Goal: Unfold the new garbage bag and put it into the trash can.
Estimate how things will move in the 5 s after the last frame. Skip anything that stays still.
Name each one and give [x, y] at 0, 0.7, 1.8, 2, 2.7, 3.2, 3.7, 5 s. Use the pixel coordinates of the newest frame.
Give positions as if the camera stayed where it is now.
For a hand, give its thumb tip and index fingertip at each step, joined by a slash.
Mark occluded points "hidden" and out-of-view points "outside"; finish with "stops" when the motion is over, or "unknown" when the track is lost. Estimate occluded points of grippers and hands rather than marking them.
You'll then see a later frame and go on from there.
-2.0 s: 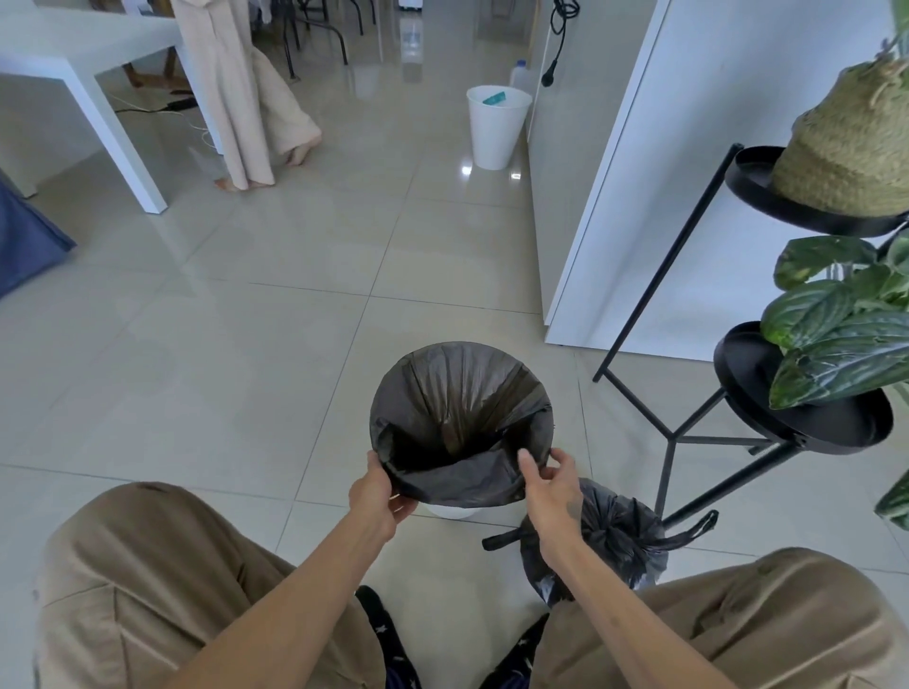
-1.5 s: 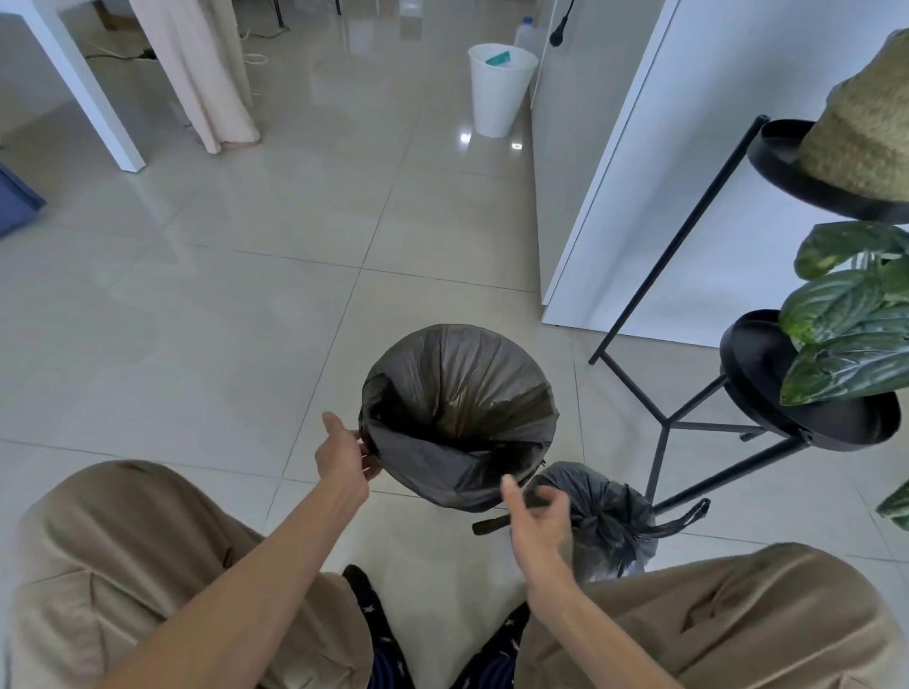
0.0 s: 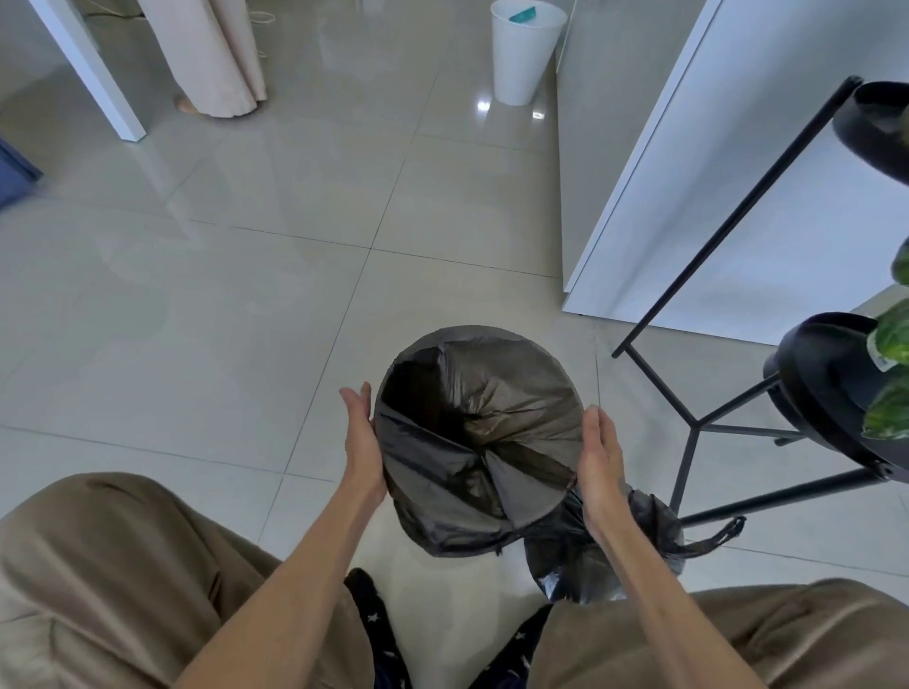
left hand: [347, 386]/[369, 384] [344, 428]/[355, 414] [350, 374]/[398, 377] [358, 371]/[411, 381] [425, 392]/[404, 355] [439, 394]/[443, 376] [517, 468]/[496, 471] [478, 445]/[469, 432]
right hand: [590, 411]/[592, 405] [571, 358]/[569, 352] [604, 378]/[556, 382] [603, 382]/[552, 385] [436, 457]/[431, 453] [494, 406]/[479, 399] [505, 398]/[486, 377] [503, 397]/[494, 381]

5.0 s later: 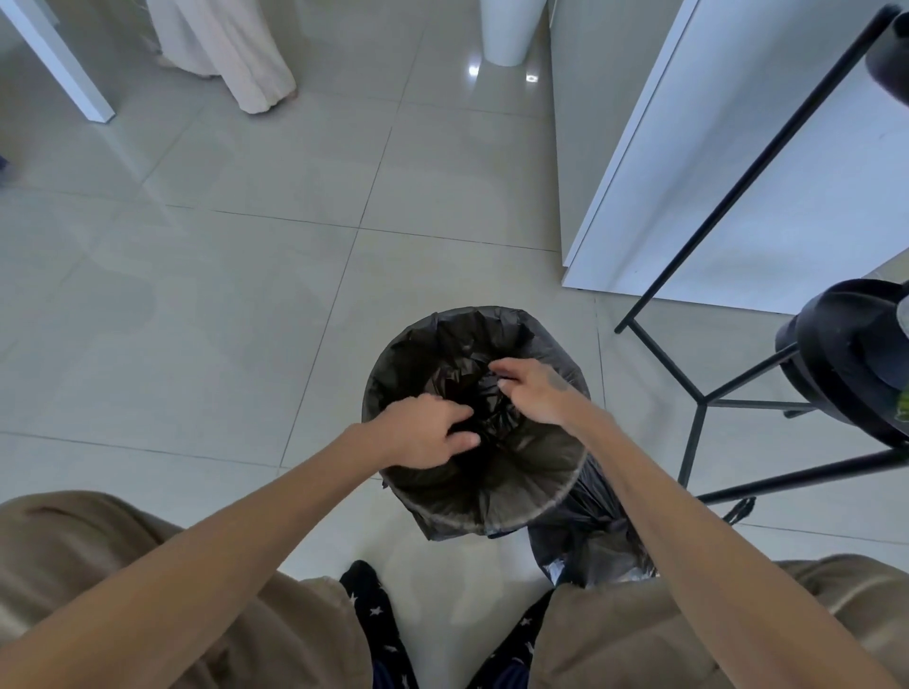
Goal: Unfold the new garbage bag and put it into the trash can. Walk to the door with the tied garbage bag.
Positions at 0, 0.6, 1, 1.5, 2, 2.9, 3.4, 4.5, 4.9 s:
white trash can: [476, 422] [476, 422] [480, 430] [472, 428] [483, 399] [579, 307] [576, 305] [566, 304] [566, 304]
open black bin liner: [476, 418] [475, 416] [479, 416] [471, 413] [481, 390] [580, 303] [584, 281] stops
tied black garbage bag: [589, 533] [589, 533] [589, 533] [589, 533] [589, 533] [589, 533] [589, 533] [606, 535] [621, 542]
left hand: [474, 434]/[466, 419] [467, 447]/[458, 423] [423, 392]/[391, 380] [408, 423]/[358, 436] [411, 390]/[388, 410] [533, 269]/[504, 288] [562, 262]/[522, 249] [615, 496]/[576, 506] [623, 527]/[584, 536]
right hand: [500, 382]/[491, 365] [495, 468]/[488, 415] [558, 407]/[586, 379] [555, 446]/[587, 461] [570, 424]/[579, 435] [656, 324]/[655, 337] [683, 378]/[687, 395] [689, 570]/[687, 515] [738, 582]/[727, 556]

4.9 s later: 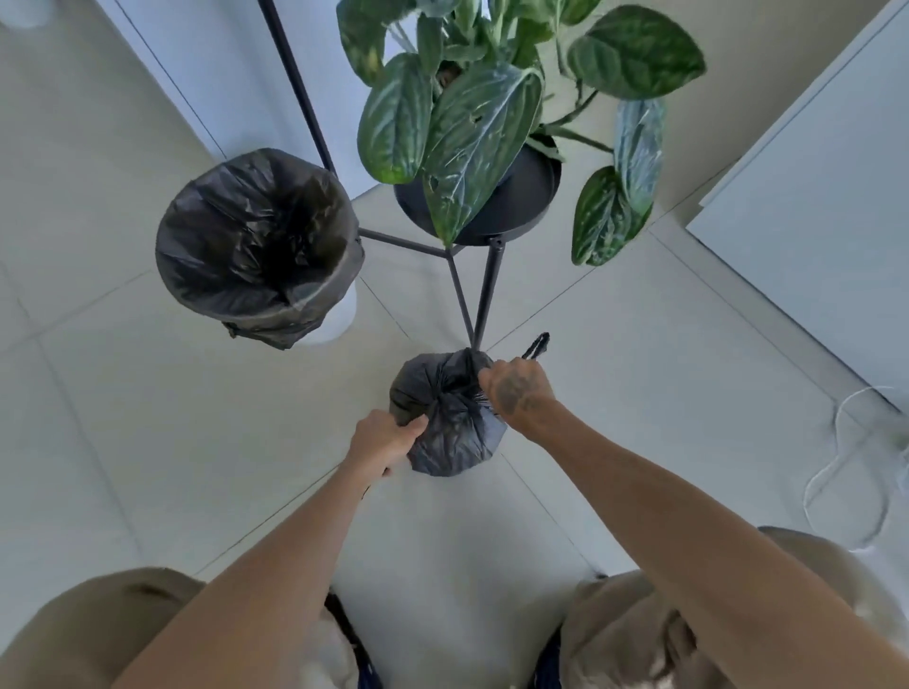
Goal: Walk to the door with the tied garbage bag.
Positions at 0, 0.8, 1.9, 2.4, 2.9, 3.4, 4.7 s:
tied black garbage bag: [447, 413] outside hidden hidden hidden hidden hidden

